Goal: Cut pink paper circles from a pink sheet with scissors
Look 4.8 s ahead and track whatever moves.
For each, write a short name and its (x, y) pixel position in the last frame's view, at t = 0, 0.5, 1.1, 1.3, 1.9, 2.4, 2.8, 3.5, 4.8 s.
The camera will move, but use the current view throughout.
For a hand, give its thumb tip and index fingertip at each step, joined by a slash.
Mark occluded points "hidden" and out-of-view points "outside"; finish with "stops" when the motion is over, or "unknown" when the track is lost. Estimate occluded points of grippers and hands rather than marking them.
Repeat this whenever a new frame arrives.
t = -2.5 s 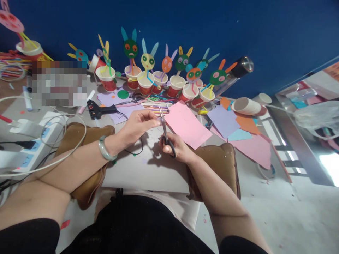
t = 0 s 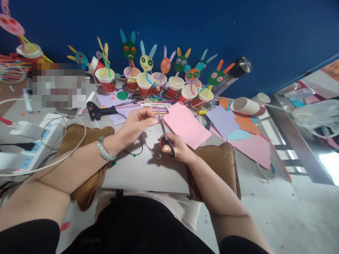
small purple paper circle: (157, 119) (156, 118) (159, 121) (159, 121) (159, 121) (159, 121) (159, 121) (158, 121) (162, 128)
left hand: (159, 120)/(153, 121) (159, 120)/(153, 118) (160, 123)/(155, 123) (159, 123)/(156, 123) (160, 124)/(156, 123) (160, 123)/(155, 122) (160, 123)/(155, 123) (160, 122)/(155, 122) (162, 129)/(159, 129)

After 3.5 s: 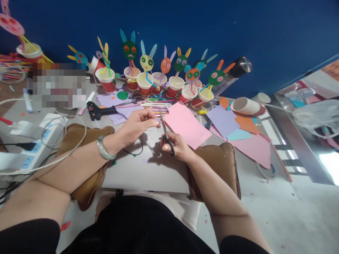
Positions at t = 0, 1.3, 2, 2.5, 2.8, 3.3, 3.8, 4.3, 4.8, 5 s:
black-handled scissors: (166, 134) (167, 133) (164, 135) (164, 135) (164, 135) (183, 122) (182, 120) stops
small purple paper circle: (158, 121) (162, 128) (158, 123) (157, 122) (157, 122) (156, 142) (153, 152) (150, 162) stops
left hand: (160, 122)/(155, 122) (162, 129)/(159, 129) (157, 125)/(155, 125) (157, 124)/(155, 124) (158, 124)/(155, 124) (154, 141)/(153, 142) (148, 161)/(145, 162) (150, 150)/(149, 152) (150, 159)/(148, 154) (148, 158)/(147, 154)
right hand: (161, 147)/(166, 145) (161, 143)/(166, 142) (161, 149)/(165, 147) (160, 148)/(165, 147) (160, 148)/(166, 147) (179, 126)/(173, 136) (178, 123)/(174, 134) stops

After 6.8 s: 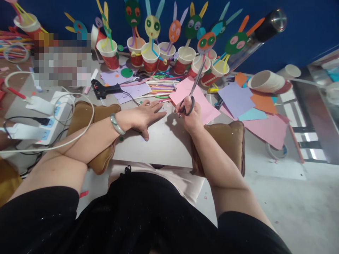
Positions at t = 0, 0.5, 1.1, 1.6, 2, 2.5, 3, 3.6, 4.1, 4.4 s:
black-handled scissors: (191, 94) (190, 93) (207, 93) (201, 92) (219, 74) (213, 82) (203, 90) (201, 92) (189, 92) (191, 93)
pink sheet with traced circles: (195, 99) (195, 99) (195, 99) (188, 103) (194, 63) (180, 90) (168, 89) (158, 68) (147, 63) (150, 60)
left hand: (147, 139)/(165, 115) (158, 124)/(167, 107) (162, 109)/(159, 113) (172, 105)/(163, 73) (166, 86)/(166, 76) (162, 99)/(168, 85) unknown
right hand: (186, 94)/(179, 110) (183, 95)/(177, 111) (203, 100)/(213, 101) (204, 102)/(213, 97) (202, 84)/(212, 83) (197, 86)/(206, 90) (190, 90)/(199, 95) (187, 90)/(194, 95) (172, 98)/(183, 102) (174, 96)/(185, 100)

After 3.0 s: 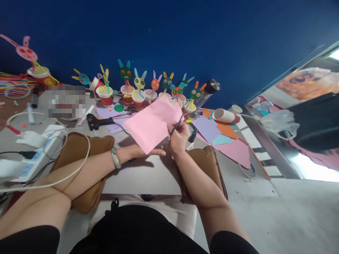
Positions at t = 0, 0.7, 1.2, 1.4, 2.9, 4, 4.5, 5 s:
black-handled scissors: (178, 124) (177, 126) (168, 126) (169, 127) (156, 131) stops
pink sheet with traced circles: (153, 123) (144, 109) (135, 106) (138, 105) (123, 99) (123, 99) (122, 97) (122, 96)
right hand: (169, 124)/(176, 127) (167, 124)/(173, 127) (156, 130)/(165, 133) (157, 129)/(166, 132) (150, 137)/(154, 140) (150, 137)/(155, 141) (150, 137)/(157, 141) (151, 137)/(158, 141)

